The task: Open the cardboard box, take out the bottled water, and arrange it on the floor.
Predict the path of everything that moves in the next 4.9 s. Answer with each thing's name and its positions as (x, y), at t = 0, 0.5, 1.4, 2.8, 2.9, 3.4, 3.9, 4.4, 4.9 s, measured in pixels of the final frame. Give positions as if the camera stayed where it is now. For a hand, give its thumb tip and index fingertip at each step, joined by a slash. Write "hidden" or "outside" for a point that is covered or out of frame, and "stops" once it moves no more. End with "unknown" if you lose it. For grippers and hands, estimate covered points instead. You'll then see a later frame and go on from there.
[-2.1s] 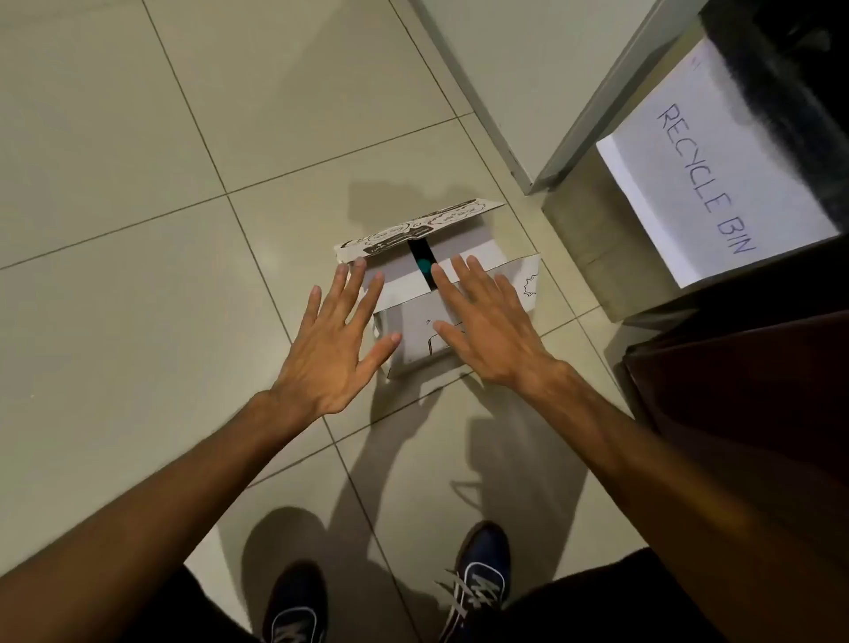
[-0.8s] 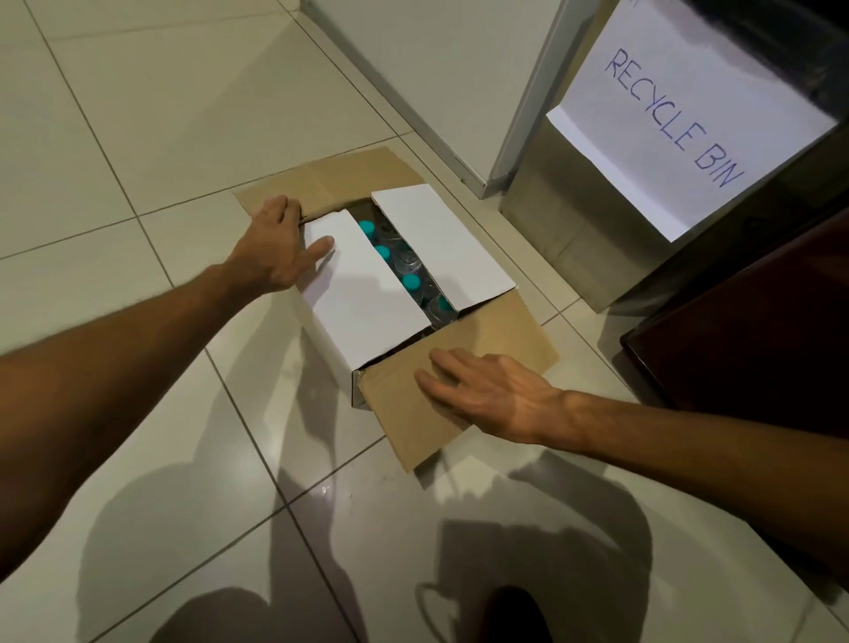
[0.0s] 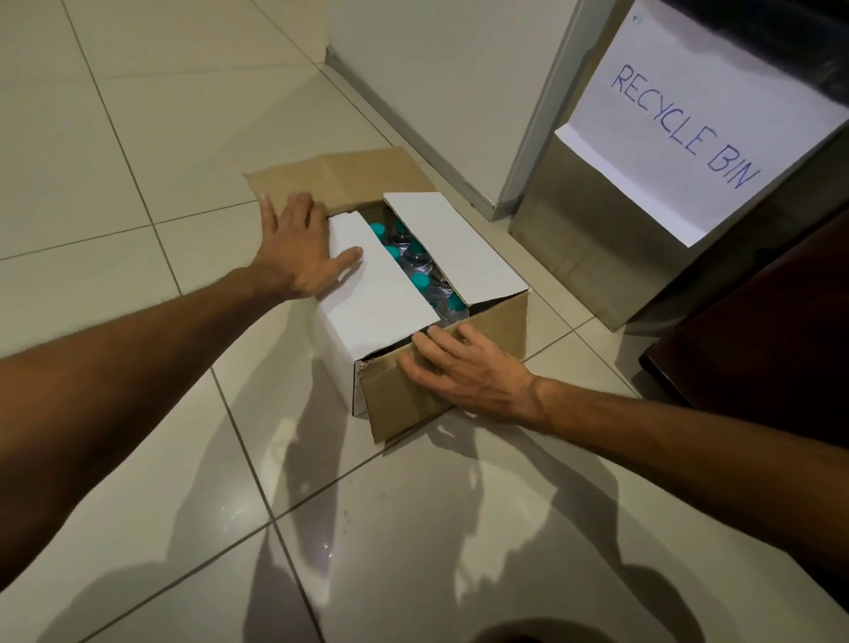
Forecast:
teal-capped water bottle: hidden hidden (414, 330) (423, 321) (424, 319) (477, 273) (572, 385) (524, 382) (523, 373)
left hand: (365, 249)/(331, 212) (418, 299)/(423, 282) (315, 281)/(282, 286) (434, 320)/(423, 299) (434, 318)/(422, 300) (509, 225)/(475, 207) (592, 317)/(575, 305) (486, 310)/(481, 312) (459, 304)/(454, 293)
right hand: (451, 383)/(411, 347) (447, 346)/(439, 301) (500, 264)/(515, 259) (478, 289)/(473, 282) (472, 291)/(460, 276) (454, 282)/(466, 247) (546, 387)/(552, 351) (513, 393)/(517, 354) (513, 388)/(518, 343)

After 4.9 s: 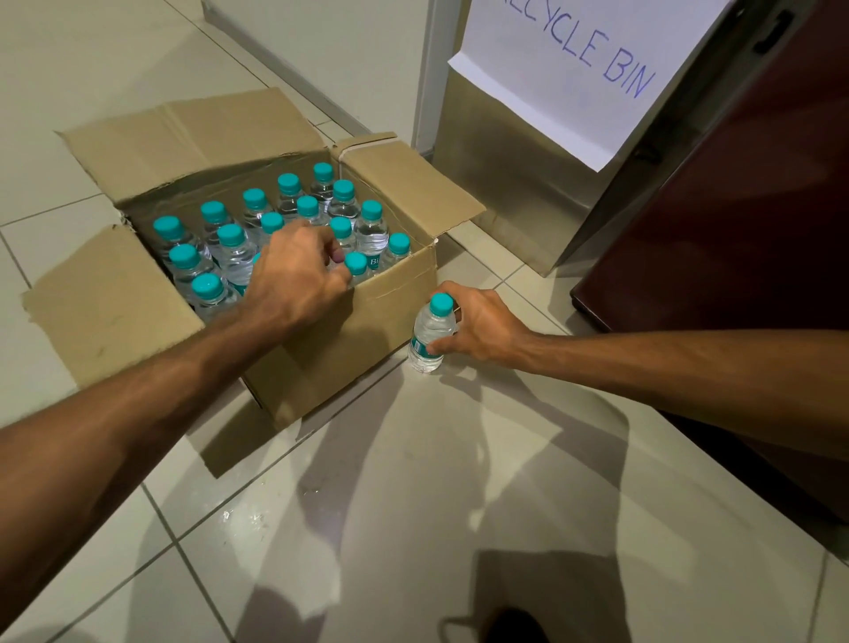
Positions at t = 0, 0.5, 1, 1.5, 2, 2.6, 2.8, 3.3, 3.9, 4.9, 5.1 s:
teal-capped water bottle: (354, 269) (350, 260) (345, 218) (394, 291) (406, 354) (403, 359) stops
teal-capped water bottle: (395, 252) (395, 252) (395, 252) (395, 252) (395, 252) (395, 252) (395, 252) (398, 248) (384, 233) (372, 356) (369, 380)
left hand: (347, 266)/(340, 254) (371, 269)/(364, 247) (363, 181)/(337, 156) (422, 259)/(402, 233) (392, 280)/(382, 264) (343, 283)/(336, 268) (334, 280)/(330, 265) (400, 254)/(410, 225) (397, 212)/(386, 190) (327, 277)/(321, 276) (312, 286)/(306, 285)
right hand: (428, 350)/(431, 301) (442, 295)/(444, 254) (396, 245)/(398, 203) (380, 309)/(395, 268) (390, 366)/(402, 323) (393, 379)/(407, 329) (384, 372)/(408, 327) (411, 260)/(424, 220) (396, 255)/(411, 198) (355, 378)/(363, 328) (355, 400)/(362, 352)

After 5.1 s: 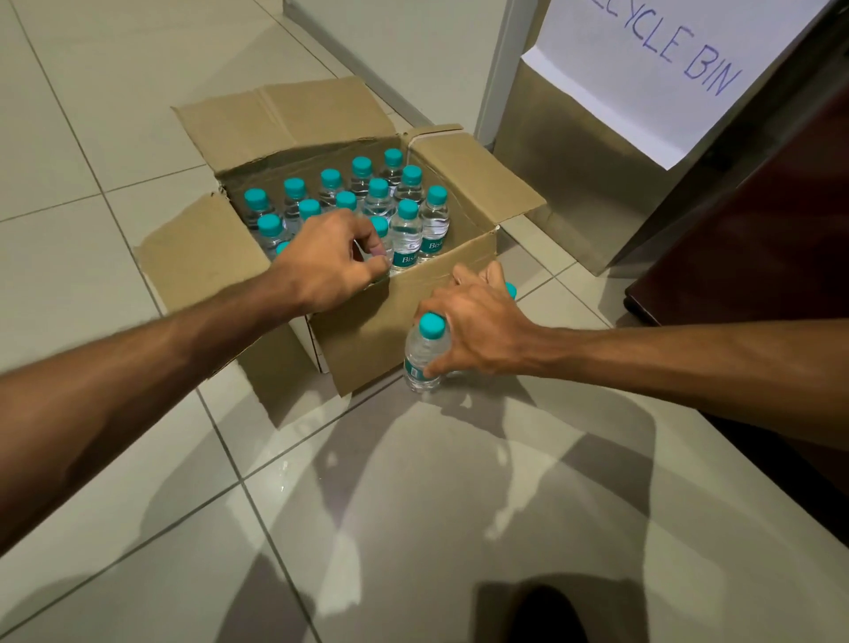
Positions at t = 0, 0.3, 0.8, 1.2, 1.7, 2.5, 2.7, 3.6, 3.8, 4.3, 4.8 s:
teal-capped water bottle: (426, 353) (422, 357) (428, 354) (406, 369) stops
teal-capped water bottle: (379, 243) (379, 243) (379, 243) (383, 243) (369, 180) (364, 368) (368, 382) (373, 384) (364, 389) stops
teal-capped water bottle: (339, 272) (339, 272) (339, 272) (339, 272) (339, 272) (339, 272) (339, 272) (339, 272) (339, 264) (344, 258) (299, 231)
left hand: (387, 258)/(381, 257) (382, 259)/(378, 260) (393, 237)/(388, 199) (380, 228)/(386, 211) (385, 139)/(388, 89) (348, 246)/(355, 195) (338, 258)/(345, 222) (339, 251)/(341, 225) (346, 253)/(351, 216) (348, 245)/(345, 229) (308, 192)/(298, 143)
right hand: (415, 368)/(423, 326) (416, 371)/(423, 327) (404, 349)/(428, 313) (431, 269)/(445, 263) (373, 207)/(394, 147) (365, 384)/(368, 331) (366, 397)/(371, 348) (348, 362)/(377, 336) (361, 308)/(384, 304) (371, 260)/(386, 266) (302, 245)/(318, 178)

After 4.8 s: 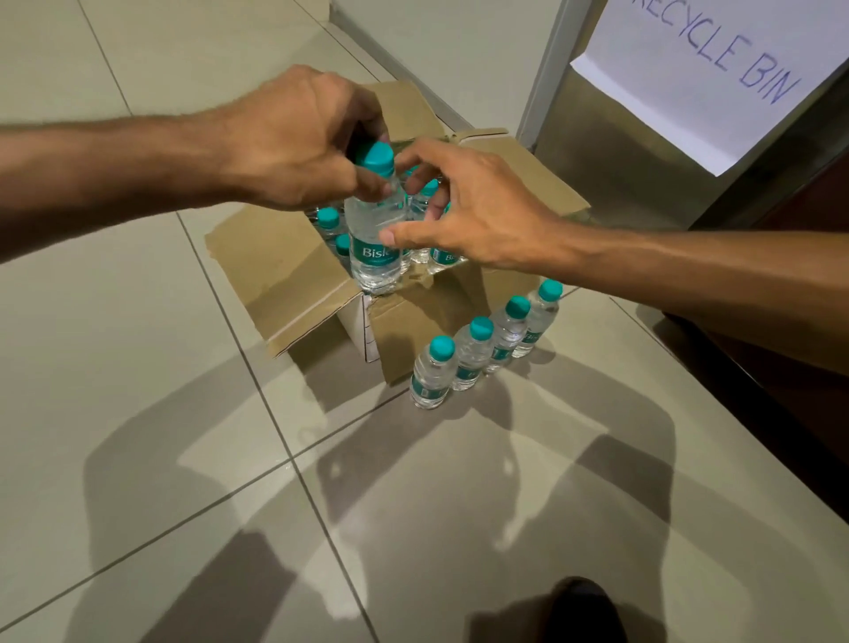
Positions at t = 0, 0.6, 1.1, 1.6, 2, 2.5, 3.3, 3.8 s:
teal-capped water bottle: (375, 220) (392, 346) (395, 388) stops
teal-capped water bottle: (345, 252) (345, 252) (345, 252) (345, 252) (354, 249) (366, 244) (344, 349) (344, 403)
left hand: (391, 183)/(382, 138) (408, 262)/(389, 241) (373, 255)/(359, 248) (373, 251)/(364, 241) (367, 243)/(361, 221) (389, 211)/(372, 196) (378, 221)/(330, 244) (340, 248)/(317, 260)
right hand: (381, 233)/(394, 172) (388, 368)/(390, 318) (386, 398)/(388, 358) (374, 409)/(374, 347) (384, 309)/(401, 300) (406, 249)/(415, 245) (343, 374)/(340, 316) (338, 420)/(327, 372)

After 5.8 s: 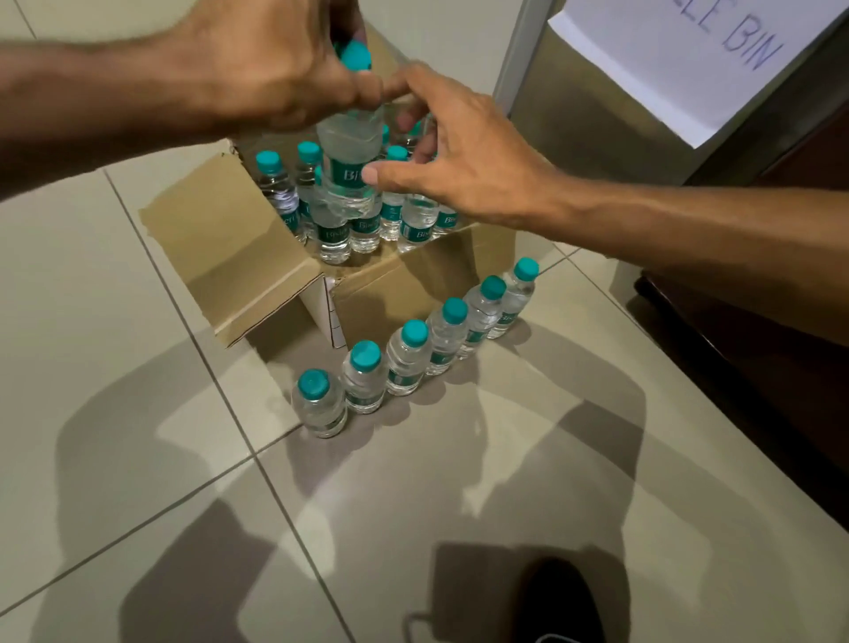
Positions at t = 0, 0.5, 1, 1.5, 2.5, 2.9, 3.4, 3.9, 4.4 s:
teal-capped water bottle: (349, 135) (572, 218) (559, 329) (523, 336) (535, 326) stops
teal-capped water bottle: (418, 221) (418, 221) (418, 221) (418, 221) (418, 221) (426, 212) (463, 167) (520, 281) (487, 363)
left hand: outside (675, 31)/(612, 30) (533, 206)/(501, 201) (493, 216)/(469, 211) (443, 197)/(438, 163) (449, 191)/(436, 166) (514, 117)/(482, 93) (603, 198)/(545, 179) (501, 213)/(462, 208)
right hand: (369, 161)/(390, 98) (553, 213)/(560, 158) (541, 342)/(556, 302) (513, 352)/(518, 311) (511, 243)/(514, 213) (493, 237)/(497, 205) (480, 187)/(500, 125) (517, 291)/(521, 231) (487, 371)/(488, 326)

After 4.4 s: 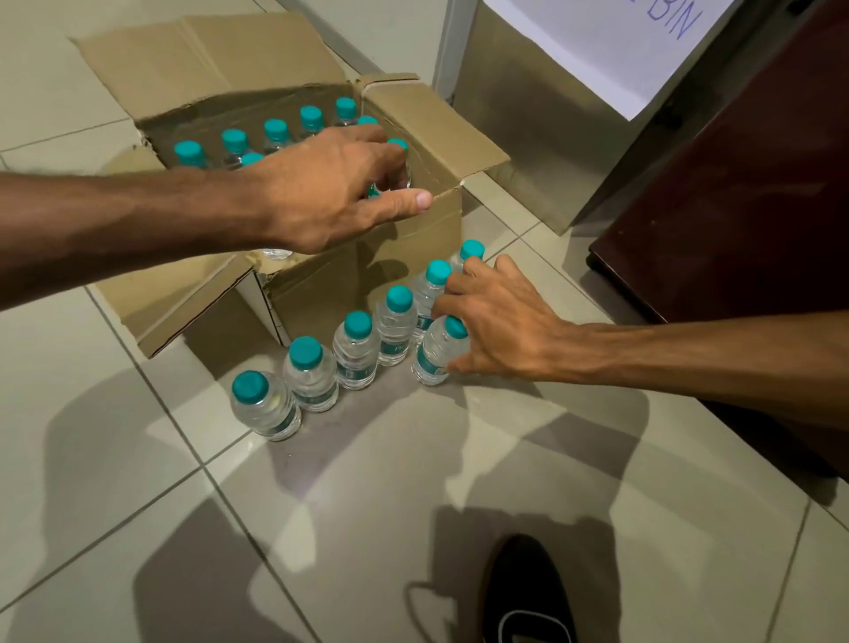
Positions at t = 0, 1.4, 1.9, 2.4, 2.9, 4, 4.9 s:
teal-capped water bottle: (397, 152) (394, 185) (409, 119) (426, 254) (405, 372) (393, 363) (393, 363)
teal-capped water bottle: (277, 227) (277, 227) (277, 227) (277, 227) (277, 227) (277, 227) (266, 205)
left hand: (427, 193)/(392, 191) (408, 166)/(399, 144) (448, 61)/(420, 41) (485, 198)/(436, 198) (394, 221)/(364, 236) (302, 199)/(296, 188) (272, 170)/(260, 142)
right hand: (436, 358)/(435, 312) (453, 208)/(458, 220) (423, 122)/(450, 66) (405, 270)/(432, 228) (402, 384)/(411, 337) (375, 343)/(402, 308) (373, 246)/(396, 253)

